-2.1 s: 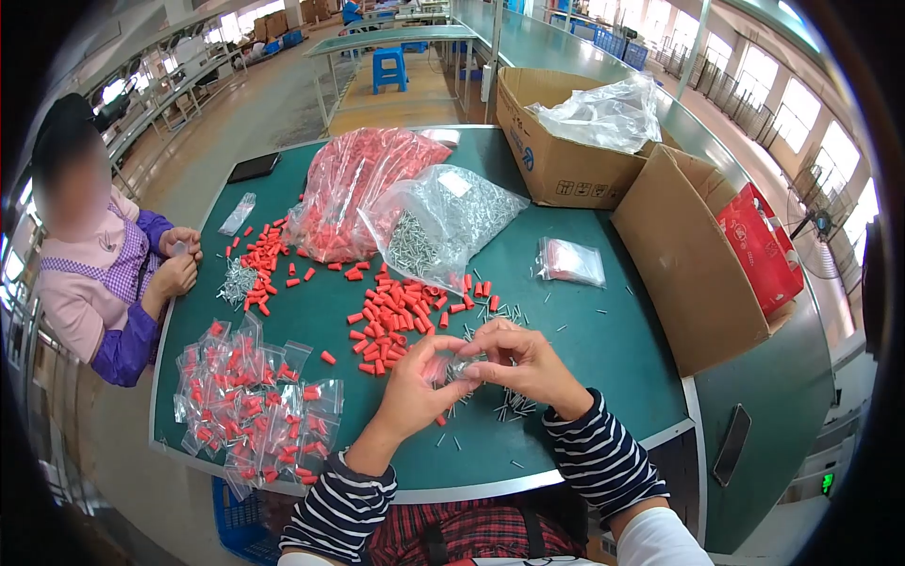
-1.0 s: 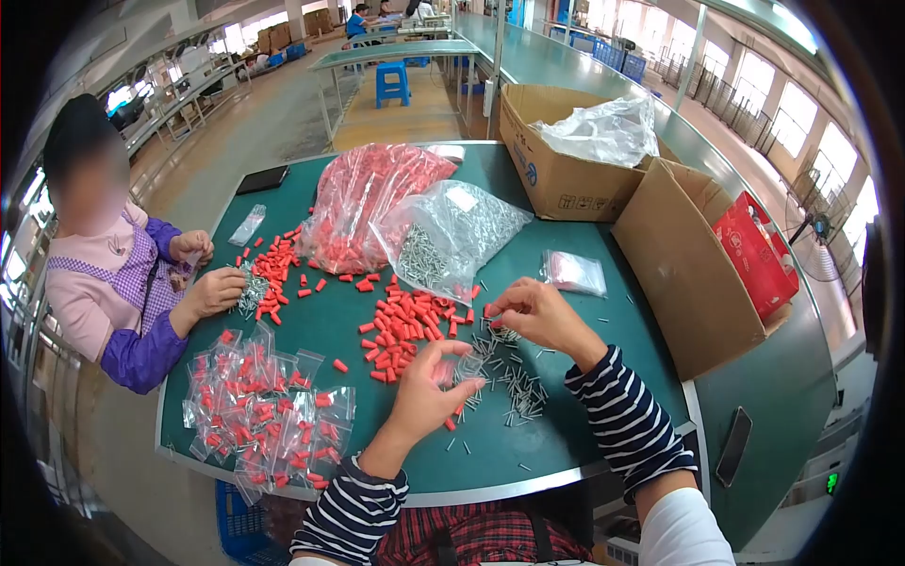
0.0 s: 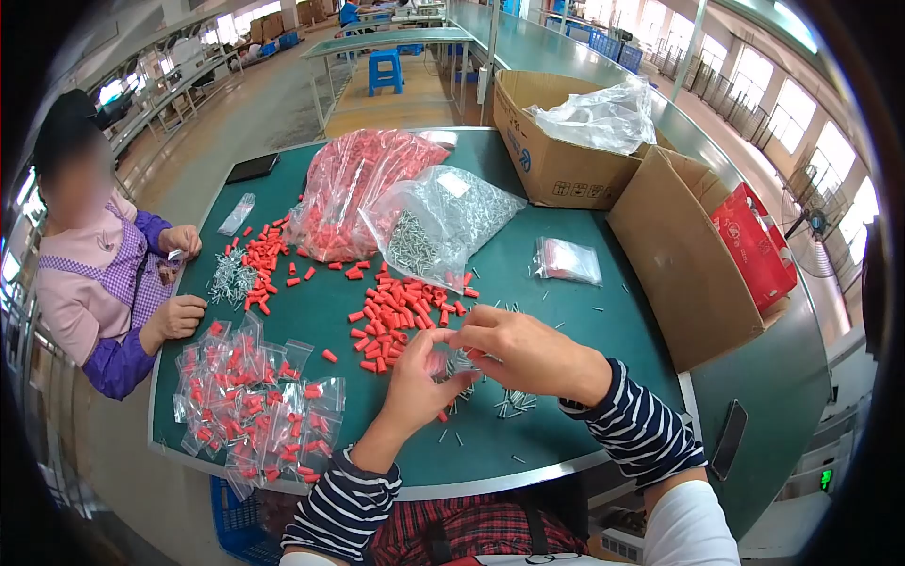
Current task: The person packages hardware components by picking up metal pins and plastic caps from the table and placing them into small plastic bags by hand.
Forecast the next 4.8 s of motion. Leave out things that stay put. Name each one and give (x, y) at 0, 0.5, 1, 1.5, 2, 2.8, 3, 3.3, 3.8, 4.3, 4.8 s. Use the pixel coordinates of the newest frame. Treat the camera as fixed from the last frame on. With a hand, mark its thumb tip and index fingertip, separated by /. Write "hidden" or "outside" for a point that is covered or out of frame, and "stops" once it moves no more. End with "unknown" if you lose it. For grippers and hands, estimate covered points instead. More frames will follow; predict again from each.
small clear zip bag: (450, 362) (451, 364) (469, 356) (461, 365) hidden hidden hidden hidden hidden hidden hidden
bunch of empty zip bags: (433, 362) (430, 362) (416, 357) (400, 352) (382, 345) (422, 355) (431, 357) (444, 360) (420, 361) (435, 372) (413, 363)
left hand: (474, 376)/(455, 341) (472, 367)/(446, 348) (458, 349)/(455, 346) (462, 359)/(460, 350) (441, 346)/(451, 330) (461, 354)/(472, 332) (462, 355)/(472, 334) (460, 353)/(463, 338) (451, 351)/(447, 349) (469, 371)/(462, 364) (440, 351)/(440, 349)
right hand: (475, 360)/(453, 341) (469, 370)/(465, 352) (484, 343)/(482, 340) (477, 355)/(478, 355) (405, 372)/(404, 351) (464, 361)/(472, 352) (467, 364)/(471, 357) (475, 347)/(473, 342) (481, 344)/(477, 333) (479, 361)/(479, 355) (473, 368)/(478, 361)

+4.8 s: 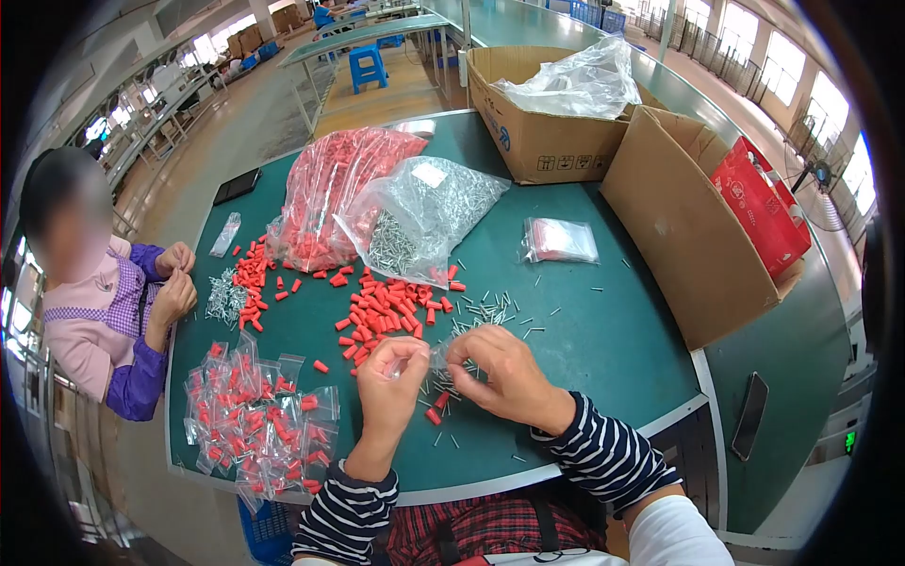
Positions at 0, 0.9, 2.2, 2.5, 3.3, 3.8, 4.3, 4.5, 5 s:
small clear zip bag: (437, 361) (439, 358) (422, 352) (429, 355) (393, 341) (409, 347) (410, 349) (396, 341) (431, 353)
bunch of empty zip bags: (396, 369) (409, 368) (402, 361) (407, 362) (377, 351) (392, 357) (391, 358) (375, 354) (407, 363)
pair of red plastic caps: (437, 409) (437, 409) (437, 409) (437, 409) (427, 412) (462, 379) hidden hidden hidden
left hand: (423, 354)/(422, 352) (449, 378)/(436, 338) (439, 365)/(421, 330) (446, 370)/(430, 333) (415, 345)/(387, 313) (431, 357)/(402, 312) (430, 357)/(400, 309) (414, 350)/(376, 302) (444, 367)/(412, 312)
right hand: (456, 371)/(459, 363) (489, 365)/(470, 355) (475, 371)/(473, 360) (470, 364)/(470, 353) (439, 423)/(432, 410) (458, 386)/(454, 371) (460, 342)/(456, 327) (425, 393)/(419, 378) (458, 349)/(452, 336)

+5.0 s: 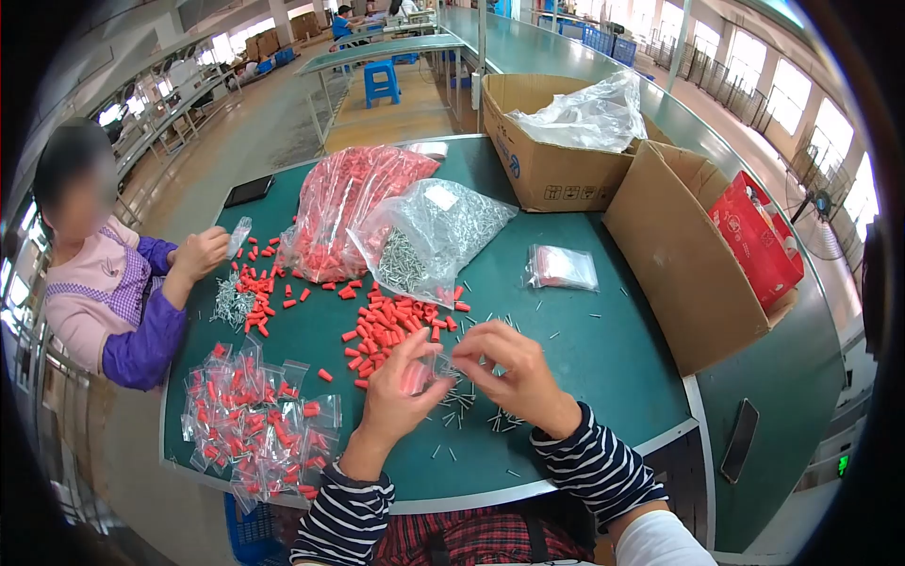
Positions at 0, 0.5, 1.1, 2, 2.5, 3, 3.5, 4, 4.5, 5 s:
small clear zip bag: hidden hidden hidden hidden hidden (458, 378) (459, 385) (451, 386) (434, 380) (448, 372)
bunch of empty zip bags: (413, 376) (410, 379) (400, 378) (436, 344) (444, 405) (438, 401) (404, 385) (416, 393) (395, 385) (415, 380)
left hand: (447, 382)/(421, 328) (451, 384)/(426, 350) (432, 367)/(428, 357) (423, 354)/(431, 356) (438, 365)/(453, 348) (442, 366)/(448, 350) (444, 374)/(442, 366) (454, 385)/(445, 380) (419, 364)/(419, 361) (444, 376)/(443, 366)
right hand: (463, 365)/(459, 352) (448, 390)/(446, 365) (459, 364)/(458, 356) (454, 347)/(449, 336) (446, 382)/(453, 370) (463, 357)/(462, 352) (461, 362)/(456, 359) (458, 379)/(460, 373) (455, 391)/(462, 385) (461, 371)/(462, 365)

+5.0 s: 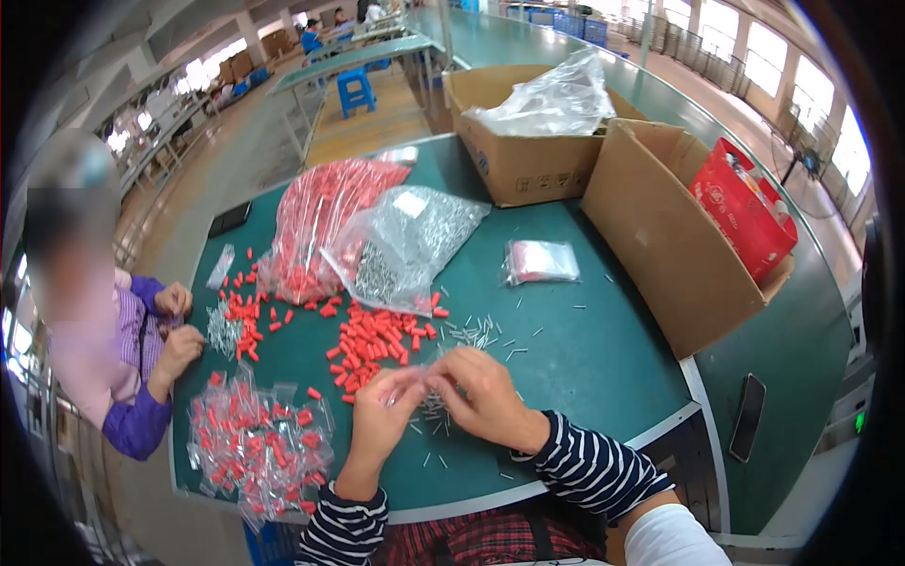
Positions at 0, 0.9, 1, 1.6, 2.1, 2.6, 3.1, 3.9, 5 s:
small clear zip bag: (426, 382) (430, 390) (429, 390) (421, 379) (424, 393) (404, 376) (400, 372) (395, 379) (411, 385)
bunch of empty zip bags: (396, 392) (383, 397) (377, 394) (385, 397) (396, 400) (372, 388) (368, 385) (362, 390) (380, 395)
left hand: (423, 386)/(423, 376) (417, 389)/(414, 381) (413, 383)/(409, 379) (410, 382)/(409, 374) (436, 417)/(427, 367) (409, 393)/(392, 357) (404, 388)/(387, 354) (393, 392)/(380, 365) (412, 401)/(397, 371)
right hand: (435, 381)/(436, 375) (430, 385)/(432, 380) (428, 384)/(433, 381) (440, 391)/(426, 378) (448, 403)/(431, 396) (456, 404)/(453, 391) (453, 408)/(455, 400) (432, 411)/(435, 406) (410, 345)/(413, 329)

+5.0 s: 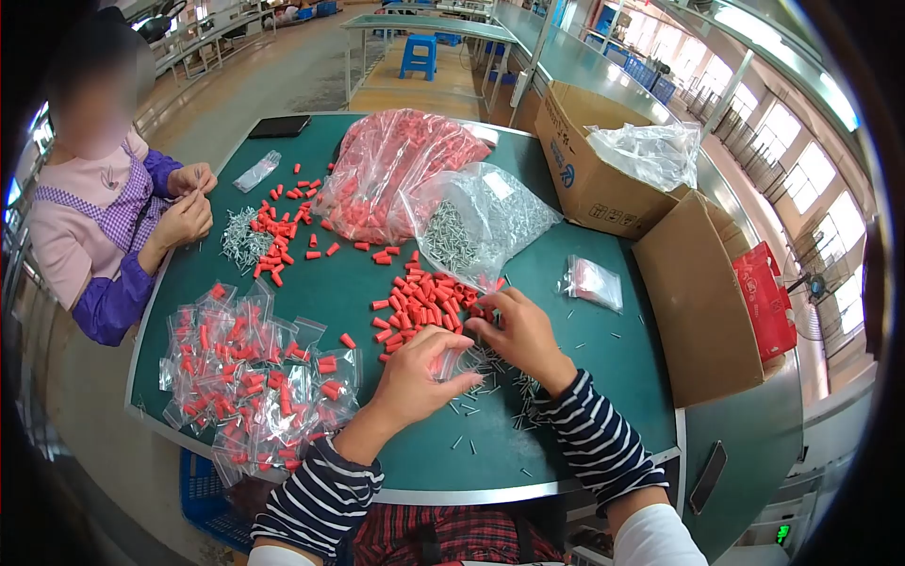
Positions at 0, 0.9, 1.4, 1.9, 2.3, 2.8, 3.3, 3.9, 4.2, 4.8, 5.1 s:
small clear zip bag: (458, 362) (455, 363) (464, 366) (468, 361) (467, 360) (484, 356) (333, 379) stops
small clear zip bag: hidden hidden hidden hidden hidden hidden hidden hidden (479, 365) (485, 379) (488, 386)
bunch of empty zip bags: (440, 365) (443, 364) (446, 366) (436, 360) (430, 366) (447, 362) (451, 362) (456, 362) (459, 362) (436, 372) (439, 376)
red plastic cap: (478, 311) (489, 354) hidden hidden hidden hidden hidden hidden hidden hidden hidden
left hand: (474, 380)/(467, 344) (475, 381)/(467, 344) (478, 382)/(475, 343) (468, 363)/(466, 348) (465, 363)/(463, 355) (466, 355)/(465, 352) (473, 357)/(485, 336) (475, 355)/(488, 337) (461, 343)/(468, 330) (474, 368)/(477, 350) (478, 376)/(483, 362)
right hand: (476, 322)/(482, 307) (498, 352)/(486, 346) (507, 353)/(496, 331) (492, 358)/(486, 352) (495, 355)/(493, 354) (497, 347)/(497, 346) (484, 359)/(494, 336) (489, 360)/(486, 355) (495, 353)/(492, 350) (491, 367)/(490, 366) (492, 374)/(491, 370)

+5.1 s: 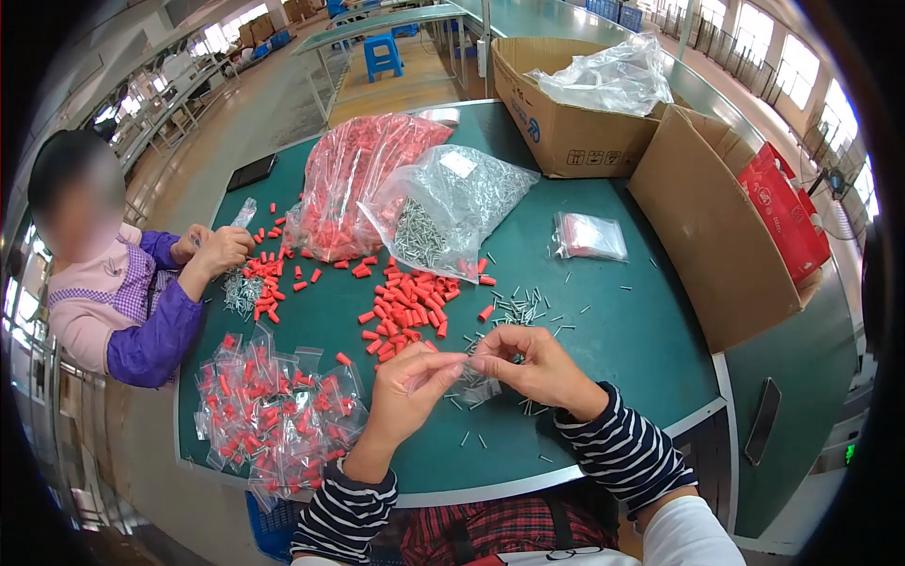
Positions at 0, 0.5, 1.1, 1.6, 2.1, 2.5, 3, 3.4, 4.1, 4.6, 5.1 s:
small clear zip bag: (474, 379) (455, 374) (457, 363) (454, 366) (458, 381) (450, 380) (411, 349) (419, 354) (451, 366) stops
bunch of empty zip bags: (419, 379) (418, 387) (413, 376) (412, 382) (431, 389) (425, 384) (387, 357) (397, 360) (431, 372) stops
left hand: (460, 371)/(462, 355) (463, 377)/(451, 374) (439, 361)/(439, 360) (439, 364)/(435, 364) (469, 406)/(467, 356) (469, 402)/(458, 357) (427, 356)/(405, 327) (437, 364)/(417, 331) (469, 386)/(451, 346) stops
right hand: (474, 367)/(475, 361) (469, 374)/(470, 368) (473, 377)/(479, 368) (481, 383)/(467, 370) (485, 394)/(469, 392) (479, 393)/(460, 386) (486, 349)/(480, 338) (493, 366)/(494, 357) (478, 350)/(474, 350) (498, 297)/(493, 284) (493, 294)/(491, 286)

